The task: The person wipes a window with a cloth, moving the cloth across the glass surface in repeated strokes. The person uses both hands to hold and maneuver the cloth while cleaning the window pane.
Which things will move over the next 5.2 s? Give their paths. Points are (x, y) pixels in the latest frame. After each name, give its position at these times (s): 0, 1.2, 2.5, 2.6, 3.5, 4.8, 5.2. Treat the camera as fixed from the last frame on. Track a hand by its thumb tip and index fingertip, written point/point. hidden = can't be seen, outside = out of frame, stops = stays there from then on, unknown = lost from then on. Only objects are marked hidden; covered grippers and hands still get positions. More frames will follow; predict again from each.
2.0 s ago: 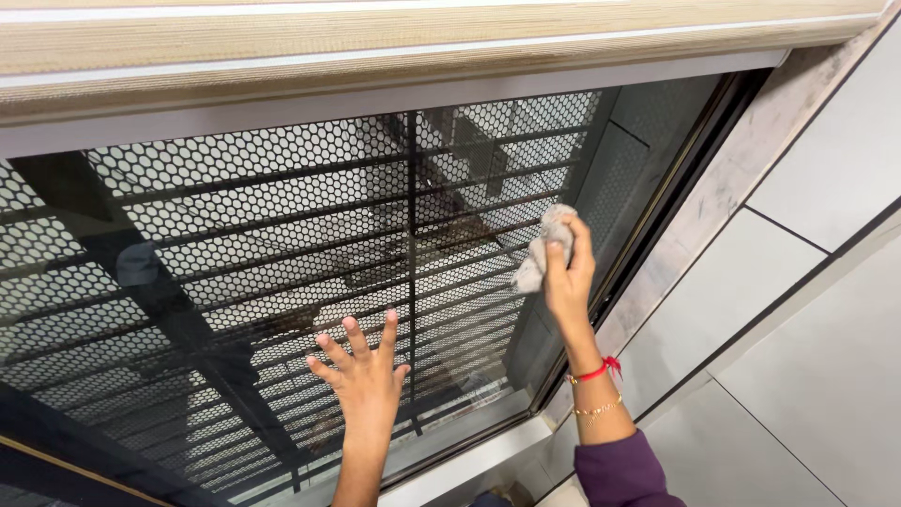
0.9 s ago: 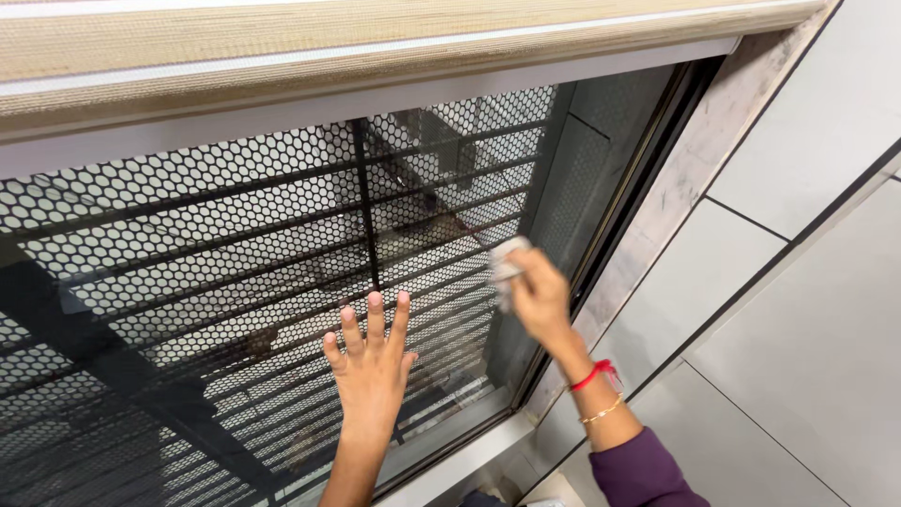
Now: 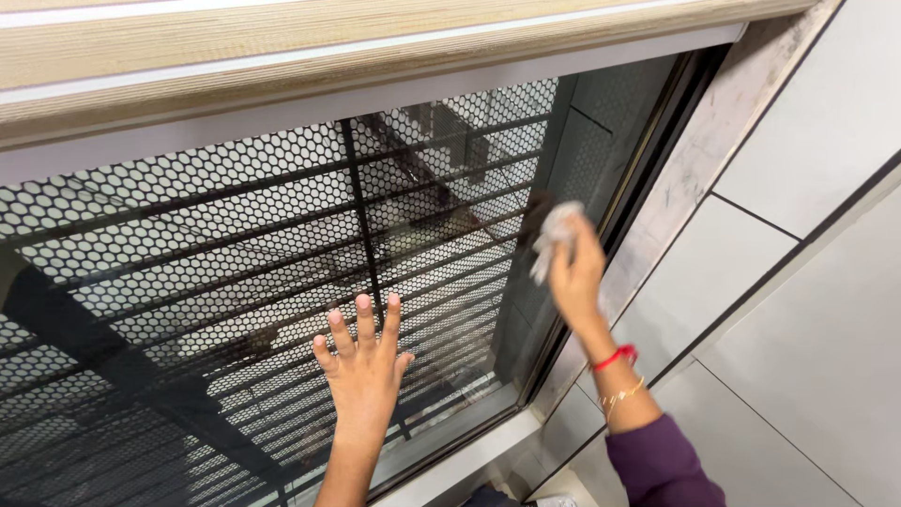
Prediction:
small off-white cloth: (555, 235) (563, 252) (482, 285) (499, 281) (513, 263) (491, 270) (479, 268)
right hand: (564, 239)/(564, 216) (558, 279)/(552, 253) (478, 306)/(479, 280) (501, 293)/(506, 269) (514, 266)/(511, 247) (497, 271)/(492, 257) (482, 279)/(475, 260)

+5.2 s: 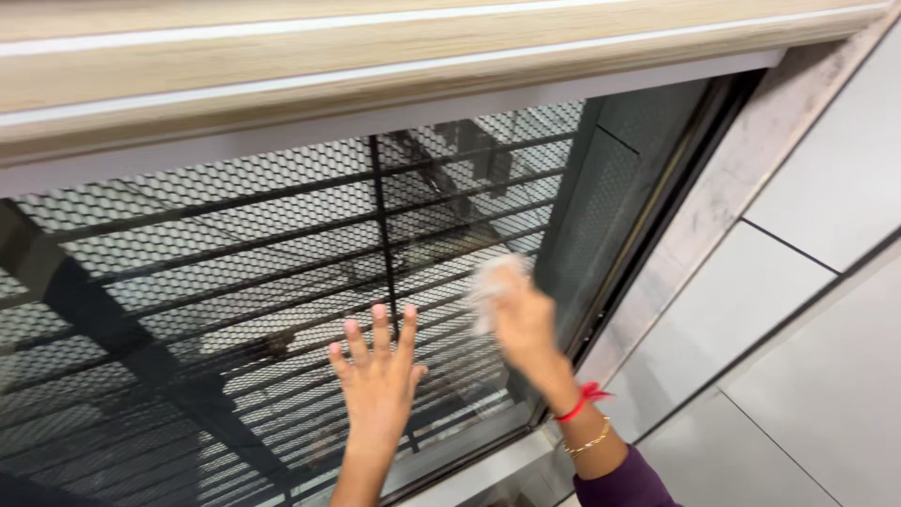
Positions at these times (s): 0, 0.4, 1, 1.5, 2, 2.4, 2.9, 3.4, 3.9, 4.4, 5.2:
small off-white cloth: (494, 287) (606, 249) (609, 250) (579, 260) (485, 286) (573, 257) (604, 250) (564, 261) (555, 265) (561, 268) (541, 260)
left hand: (420, 363)/(409, 312) (421, 361)/(405, 310) (419, 362)/(403, 310) (420, 362)/(409, 309) (419, 361)/(410, 309) (420, 362)/(409, 311) (419, 361)/(410, 309) (418, 364)/(408, 314) (391, 373)/(384, 327) (375, 380)/(372, 332) (376, 378)/(373, 330)
right hand: (496, 298)/(490, 279) (613, 244)/(621, 226) (613, 244)/(625, 229) (589, 259)/(594, 241) (495, 306)/(479, 296) (570, 260)/(591, 237) (599, 254)/(619, 230) (562, 266)/(596, 232) (558, 269)/(556, 263) (562, 273)/(562, 258) (534, 268)/(531, 255)

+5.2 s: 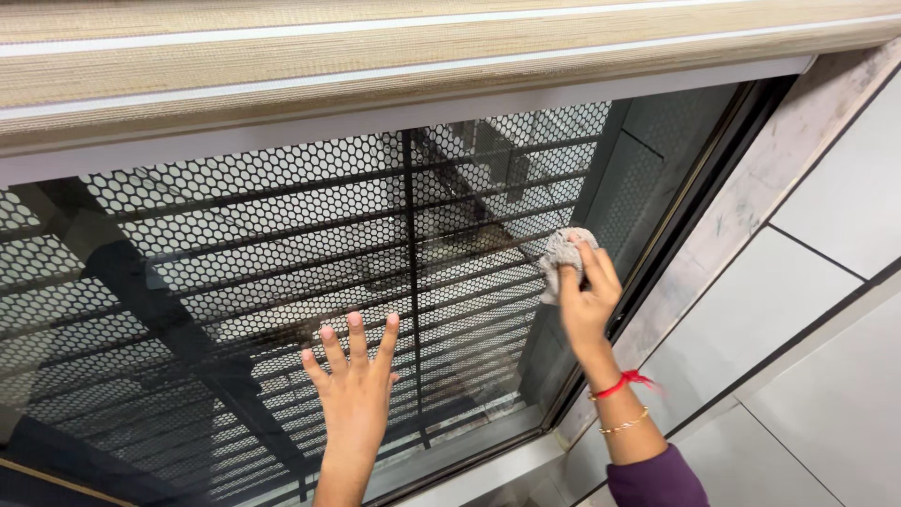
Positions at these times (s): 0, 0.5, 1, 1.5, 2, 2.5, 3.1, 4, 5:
small off-white cloth: (565, 258) (493, 291) (475, 290) (601, 246) (631, 255) (566, 278) (515, 304) (513, 299) (472, 313)
left hand: (394, 368)/(394, 320) (393, 365)/(393, 317) (393, 365)/(389, 316) (409, 373)/(383, 313) stops
right hand: (557, 265)/(555, 252) (497, 302)/(489, 291) (478, 309)/(472, 288) (608, 249)/(613, 231) (631, 267)/(638, 247) (577, 291)/(574, 281) (529, 318)/(516, 310) (498, 334)/(492, 297) (459, 350)/(452, 309)

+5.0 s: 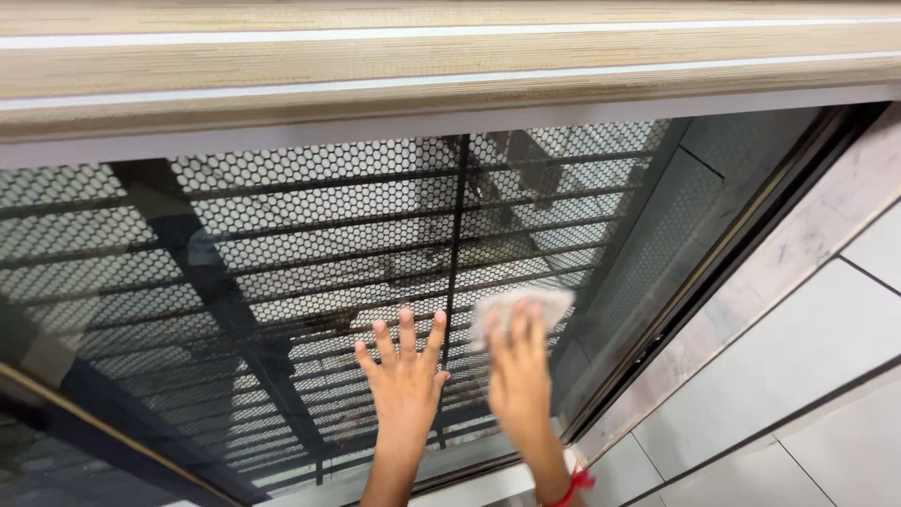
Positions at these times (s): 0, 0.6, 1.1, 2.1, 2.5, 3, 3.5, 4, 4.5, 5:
small off-white cloth: (520, 313) (474, 324) (453, 317) (438, 325) (414, 306) (397, 322) (345, 352) (217, 359) (205, 364) (173, 373)
left hand: (447, 366)/(441, 313) (469, 439)/(450, 393) (480, 351)/(485, 313) (470, 365)/(472, 338) (425, 335)/(432, 305) (408, 347)/(417, 315) (374, 364)/(359, 336) (244, 374)/(242, 343) (267, 378)/(233, 353) (228, 393)/(205, 358)
right hand: (502, 348)/(500, 306) (465, 363)/(452, 326) (513, 369)/(530, 327) (479, 328)/(478, 317) (510, 325)/(522, 302) (497, 344)/(517, 300) (489, 351)/(510, 303) (491, 352)/(510, 307) (492, 352)/(513, 308) (494, 356)/(506, 312)

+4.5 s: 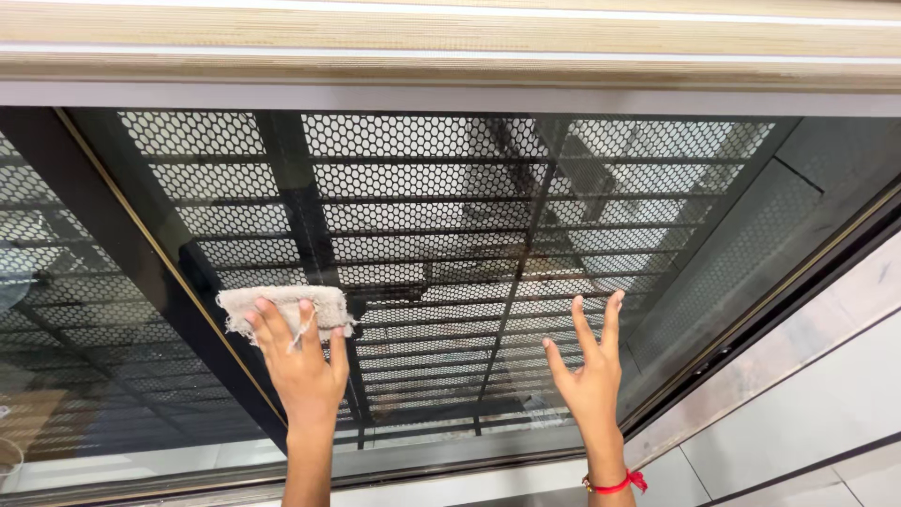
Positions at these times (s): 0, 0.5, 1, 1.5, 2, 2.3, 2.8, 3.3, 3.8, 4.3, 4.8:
small off-white cloth: (284, 313) (257, 317) (368, 320) (459, 312) (538, 324) (537, 359) (535, 366) (548, 365) (559, 379) (608, 317) (636, 273)
left hand: (334, 334)/(309, 306) (299, 343)/(284, 308) (393, 339)/(381, 312) (471, 326)/(484, 306) (536, 353)/(554, 338) (532, 389)/(548, 374) (528, 408)/(532, 393) (554, 430)/(548, 417) (544, 392)/(547, 376) (490, 348)/(477, 324) (452, 335)/(456, 284)
right hand: (546, 339)/(574, 298) (548, 343)/(566, 301) (540, 346)/(560, 302) (543, 349)/(555, 307) (569, 355)/(567, 333) (582, 383)/(564, 368) (562, 380)/(551, 370) (570, 384)/(570, 374) (565, 384)/(573, 369) (622, 324)/(634, 325) (604, 285)/(623, 269)

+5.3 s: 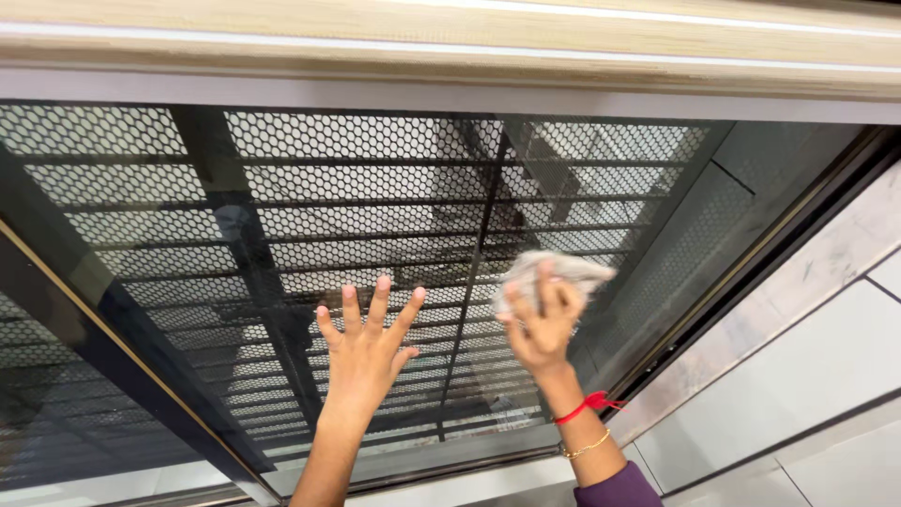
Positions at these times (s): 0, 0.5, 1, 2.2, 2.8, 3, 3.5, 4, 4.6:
small off-white cloth: (549, 282) (560, 282) (609, 268) (612, 263) (582, 278) (665, 258) (701, 242) (723, 244) (612, 300)
left hand: (419, 348)/(423, 295) (436, 348)/(450, 298) (454, 348)/(466, 296) (449, 349)/(461, 300) (492, 351)/(505, 294) (496, 338)/(522, 288) (501, 335)/(528, 286) (504, 340)/(532, 287) (492, 339)/(525, 292)
right hand: (509, 309)/(512, 287) (531, 312)/(521, 284) (596, 274)/(600, 252) (591, 282)/(609, 246) (569, 311)/(556, 276) (644, 285)/(642, 249) (673, 274)/(679, 236) (692, 269)/(706, 236) (606, 325)/(595, 291)

